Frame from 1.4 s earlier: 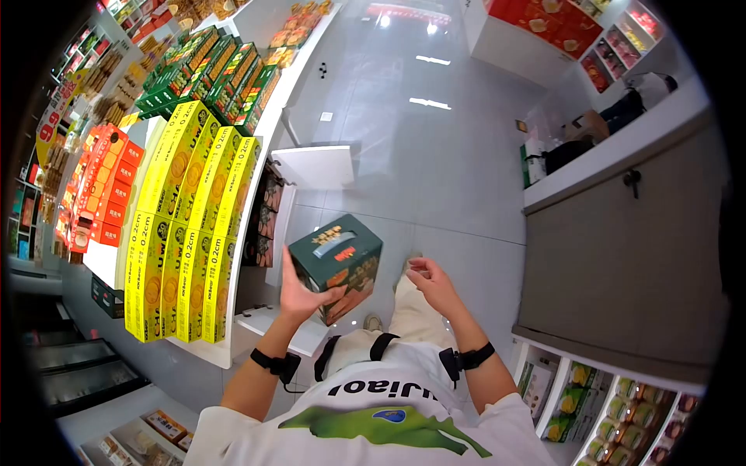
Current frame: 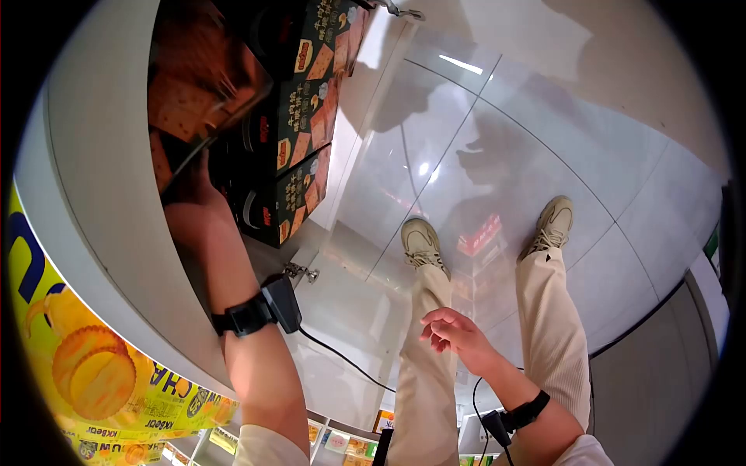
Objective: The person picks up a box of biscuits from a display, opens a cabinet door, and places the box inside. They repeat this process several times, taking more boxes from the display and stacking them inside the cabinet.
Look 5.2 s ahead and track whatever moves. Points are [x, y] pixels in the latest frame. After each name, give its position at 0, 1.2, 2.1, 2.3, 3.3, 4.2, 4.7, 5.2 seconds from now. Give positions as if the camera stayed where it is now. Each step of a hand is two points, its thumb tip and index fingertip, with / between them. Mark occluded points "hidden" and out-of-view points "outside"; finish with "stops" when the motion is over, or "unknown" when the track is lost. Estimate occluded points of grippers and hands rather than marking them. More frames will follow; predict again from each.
dark green biscuit box: [204, 87] [191, 50] hidden hidden hidden hidden hidden hidden
left hand: [136, 174]/[143, 159] [196, 49]/[156, 72] outside outside outside [276, 461]/[276, 455] [212, 419]/[208, 411] [172, 395]/[168, 384]

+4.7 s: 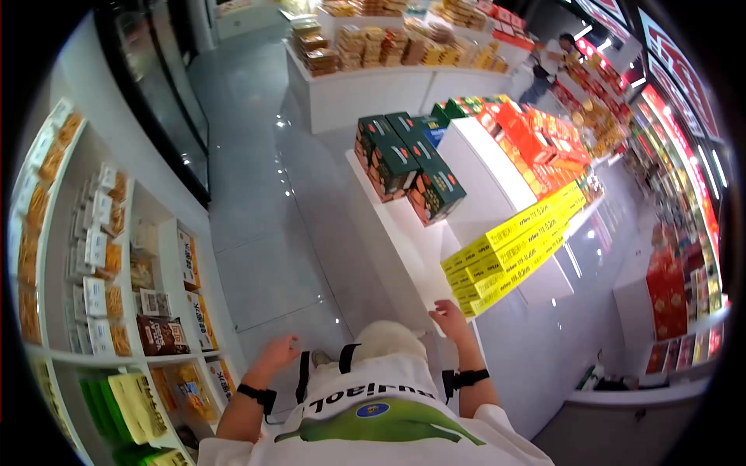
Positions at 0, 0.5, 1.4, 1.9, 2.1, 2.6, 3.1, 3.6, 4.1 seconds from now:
dark green biscuit box: [436, 196] [438, 186] [424, 208] [380, 222] [375, 239] [348, 379] [400, 441] outside outside
left hand: [299, 352]/[296, 339] [296, 274]/[293, 264] [309, 171]/[314, 167] [345, 187]/[375, 185] [347, 216]/[396, 211] [333, 352]/[397, 380] [398, 424]/[446, 441] [481, 459]/[513, 465] [535, 464]/[560, 460]
right hand: [430, 310]/[436, 302] [432, 204]/[453, 192] [417, 206]/[450, 196] [363, 221]/[408, 214] [350, 236]/[399, 230] [315, 386]/[366, 408] [371, 448]/[406, 464] outside outside

